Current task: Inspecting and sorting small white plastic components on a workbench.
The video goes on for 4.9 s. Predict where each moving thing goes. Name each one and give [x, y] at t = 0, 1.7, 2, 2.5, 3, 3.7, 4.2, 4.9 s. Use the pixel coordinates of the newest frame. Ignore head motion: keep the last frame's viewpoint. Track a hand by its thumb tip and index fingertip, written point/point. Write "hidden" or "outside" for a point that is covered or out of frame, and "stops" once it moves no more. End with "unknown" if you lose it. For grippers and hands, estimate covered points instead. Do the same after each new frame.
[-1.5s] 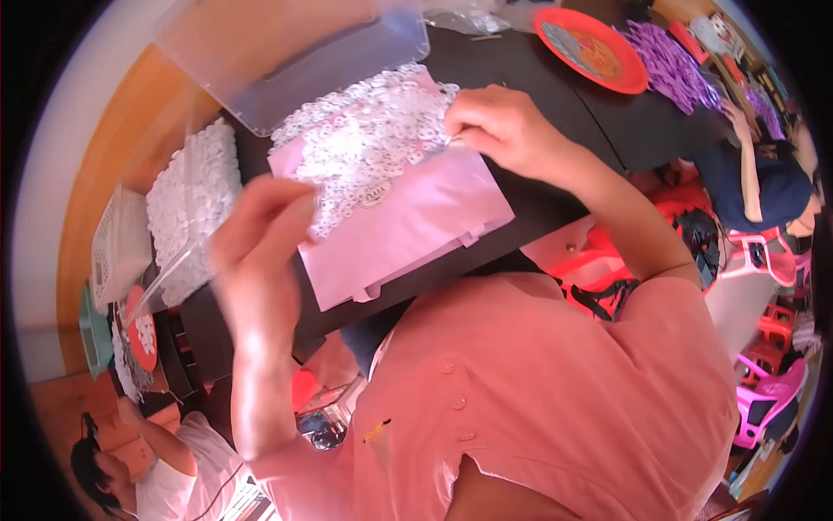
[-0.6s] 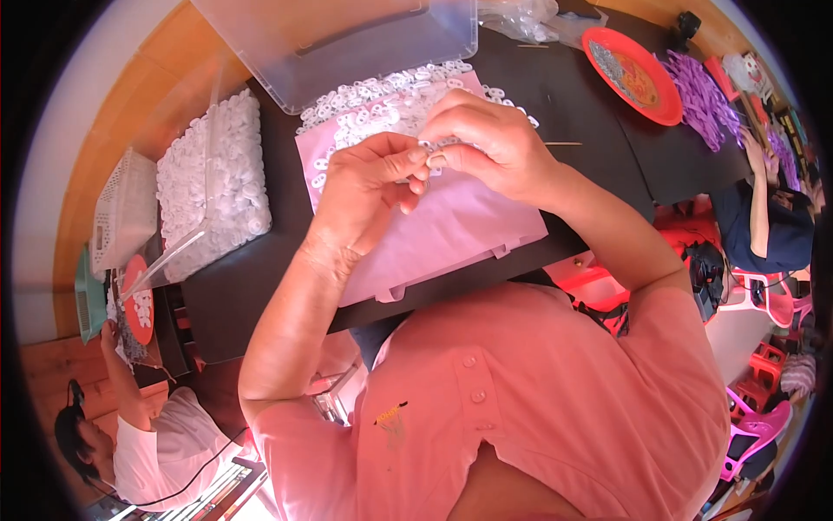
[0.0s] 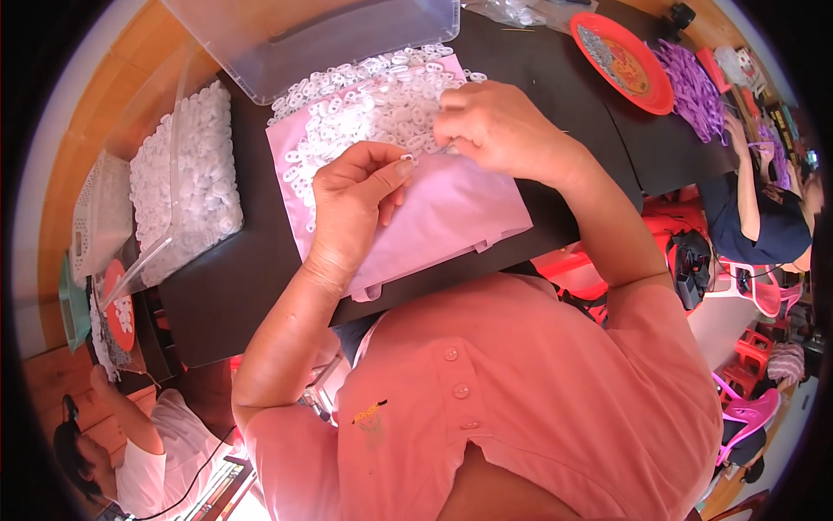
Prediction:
white two-hole plastic piece: [409, 159] [456, 205] [454, 203] [442, 190] [406, 111] [393, 115] [391, 116] [382, 119]
left hand: [406, 163]/[406, 161] [451, 212]/[447, 204] [448, 210]/[446, 202] [440, 199]/[437, 191] [394, 113]/[402, 114] [386, 122]/[391, 119] [388, 124]/[390, 120] [378, 122]/[384, 126]
right hand: [460, 140]/[454, 140] [489, 134]/[478, 133] [480, 130]/[471, 129] [483, 132]/[478, 128] [424, 104]/[427, 104] [418, 110]/[412, 106] [419, 114]/[413, 110] [406, 119]/[393, 107]

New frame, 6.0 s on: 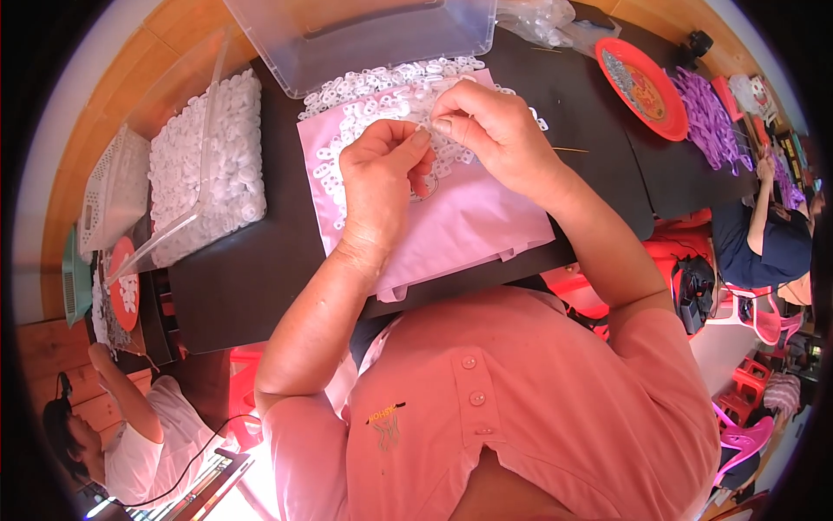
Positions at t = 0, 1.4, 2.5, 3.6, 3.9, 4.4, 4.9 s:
white two-hole plastic piece: [422, 128] [428, 132] [384, 111] [422, 125] [418, 122] [416, 121] [422, 124]
white oval plastic cap: hidden [523, 114] hidden [419, 115] [428, 117] [433, 107] [429, 115]
left hand: [422, 130]/[426, 139] [425, 135]/[431, 140] [376, 118]/[383, 117] [419, 129]/[421, 133] [415, 124]/[420, 129] [413, 124]/[416, 128] [421, 127]/[424, 132]
right hand: [444, 121]/[444, 115] [532, 123]/[529, 116] [398, 179]/[383, 172] [432, 111]/[420, 107] [436, 102]/[431, 115] [439, 101]/[437, 116] [434, 112]/[440, 128]

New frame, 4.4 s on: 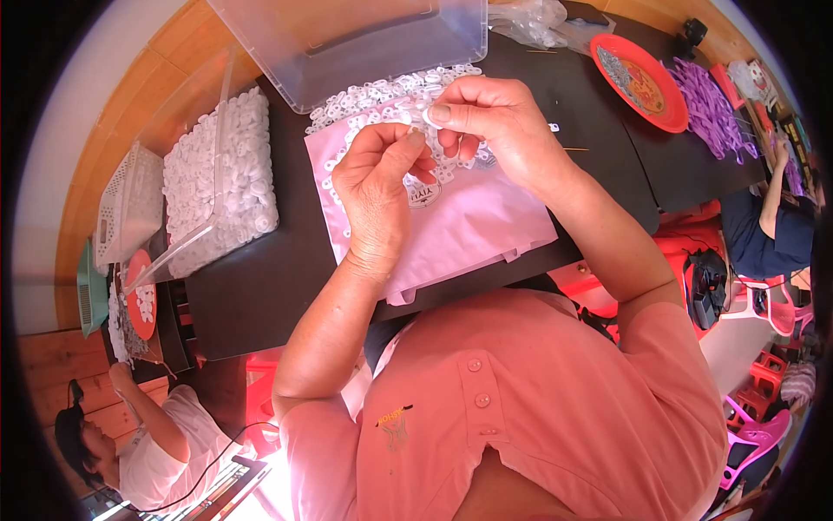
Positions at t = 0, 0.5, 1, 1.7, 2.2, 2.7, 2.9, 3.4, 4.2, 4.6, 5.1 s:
white two-hole plastic piece: [415, 130] [422, 133] [422, 137] [420, 138] [413, 132] [421, 130] [422, 132] [419, 136] [418, 130] [417, 130] [432, 138]
left hand: [413, 134]/[416, 137] [420, 136]/[424, 141] [422, 139]/[425, 144] [421, 141]/[424, 145] [415, 132]/[419, 140] [419, 133]/[424, 139] [422, 137]/[429, 144] [416, 137]/[423, 145] [415, 132]/[423, 138] [413, 132]/[422, 138] [440, 144]/[417, 123]
right hand: [435, 110]/[435, 124] [432, 120]/[439, 136] [444, 104]/[443, 107] [427, 129]/[430, 135] [445, 110]/[431, 106] [436, 116]/[435, 121] [435, 119]/[436, 126] [435, 121]/[434, 123] [439, 116]/[425, 103] stops

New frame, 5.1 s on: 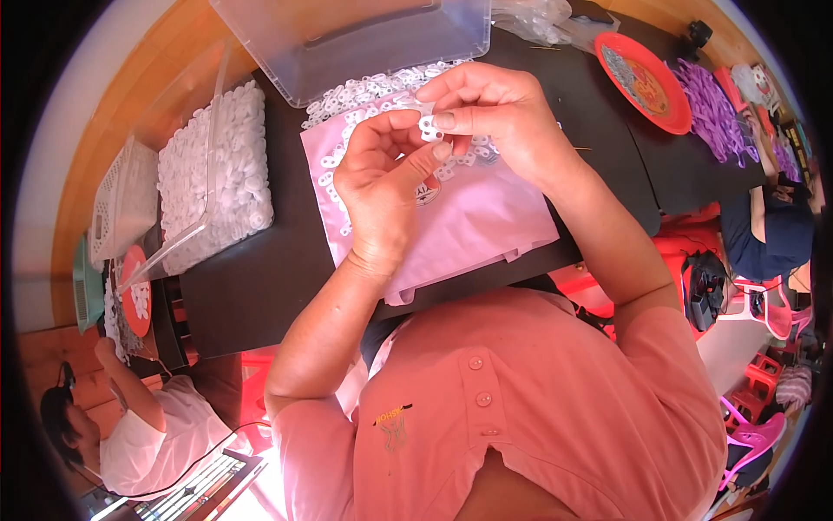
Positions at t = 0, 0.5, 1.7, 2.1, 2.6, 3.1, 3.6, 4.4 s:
white two-hole plastic piece: [432, 134] [439, 144] [428, 156] [422, 161] hidden hidden hidden hidden
white oval plastic cap: [428, 124] [434, 133] [428, 152] [421, 160] hidden hidden hidden hidden
white two-hole plastic piece: [556, 125] [556, 125] [556, 125] [556, 125] [556, 125] [556, 125] [529, 127] [470, 135]
left hand: [440, 140]/[417, 119] [455, 155]/[432, 127] [457, 168]/[426, 146] [446, 168]/[423, 150] [183, 145]/[171, 140] [519, 127]/[520, 118] [547, 125]/[551, 120] [458, 142]/[458, 131]
right hand: [440, 116]/[426, 99] [444, 122]/[427, 99] [437, 144]/[440, 163] [434, 143]/[438, 164] [562, 96]/[557, 100] [574, 131]/[575, 129] [586, 130]/[586, 127] [486, 145]/[484, 133]

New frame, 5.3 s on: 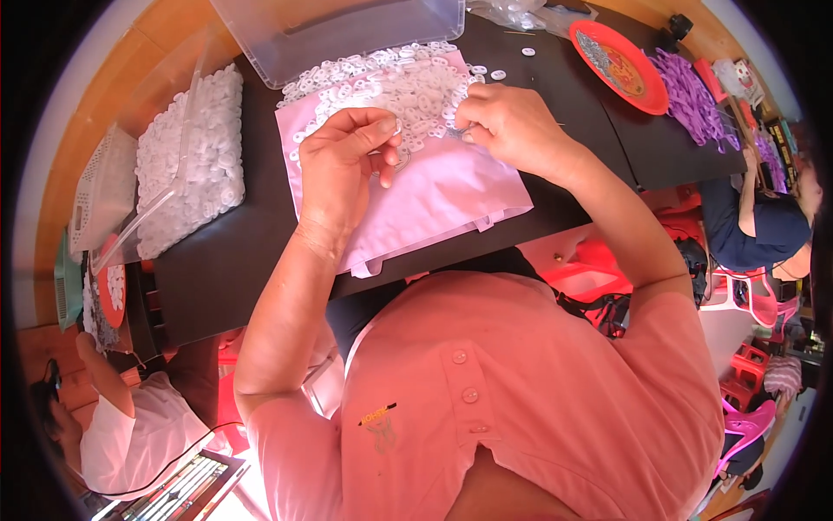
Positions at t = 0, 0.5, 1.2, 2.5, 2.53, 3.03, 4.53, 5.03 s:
white two-hole plastic piece: [397, 128] [423, 146] hidden [446, 135] [445, 135] [443, 128] [413, 112] [418, 111]
left hand: [390, 121]/[393, 120] [419, 143]/[416, 139] [431, 121]/[432, 113] [437, 138]/[438, 135] [437, 138]/[438, 135] [437, 129]/[438, 128] [413, 119]/[402, 103] [413, 116]/[413, 112]
right hand: [473, 129]/[470, 125] [475, 123]/[468, 119] [474, 129]/[459, 113] [485, 133]/[465, 118] [485, 132]/[466, 117] [456, 120]/[448, 113] [431, 114]/[433, 114] [437, 111]/[438, 110]

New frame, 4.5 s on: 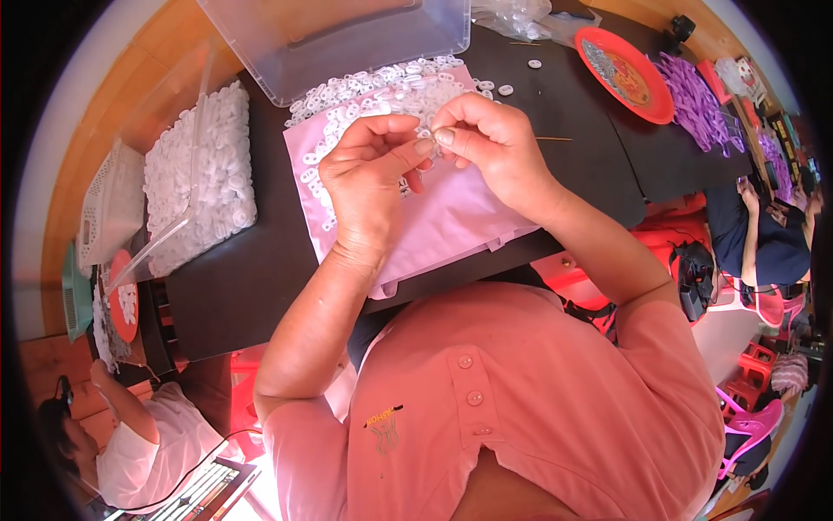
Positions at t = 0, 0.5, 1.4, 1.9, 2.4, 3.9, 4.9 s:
white two-hole plastic piece: [424, 134] [428, 133] [423, 134] [421, 143] [418, 135] [374, 108] [388, 116]
white oval plastic cap: [505, 90] [505, 90] [505, 90] [505, 90] [506, 92] [407, 81] [406, 99]
left hand: [424, 141]/[413, 124] [424, 137]/[423, 132] [417, 136]/[420, 139] [418, 146]/[420, 149] [414, 136]/[417, 144] [365, 111]/[376, 109] [385, 121]/[388, 123]
right hand: [442, 135]/[443, 135] [447, 132]/[448, 131] [447, 135]/[442, 129] [442, 141]/[439, 136] [511, 89]/[510, 83] [412, 85]/[408, 89] [414, 98]/[416, 109]

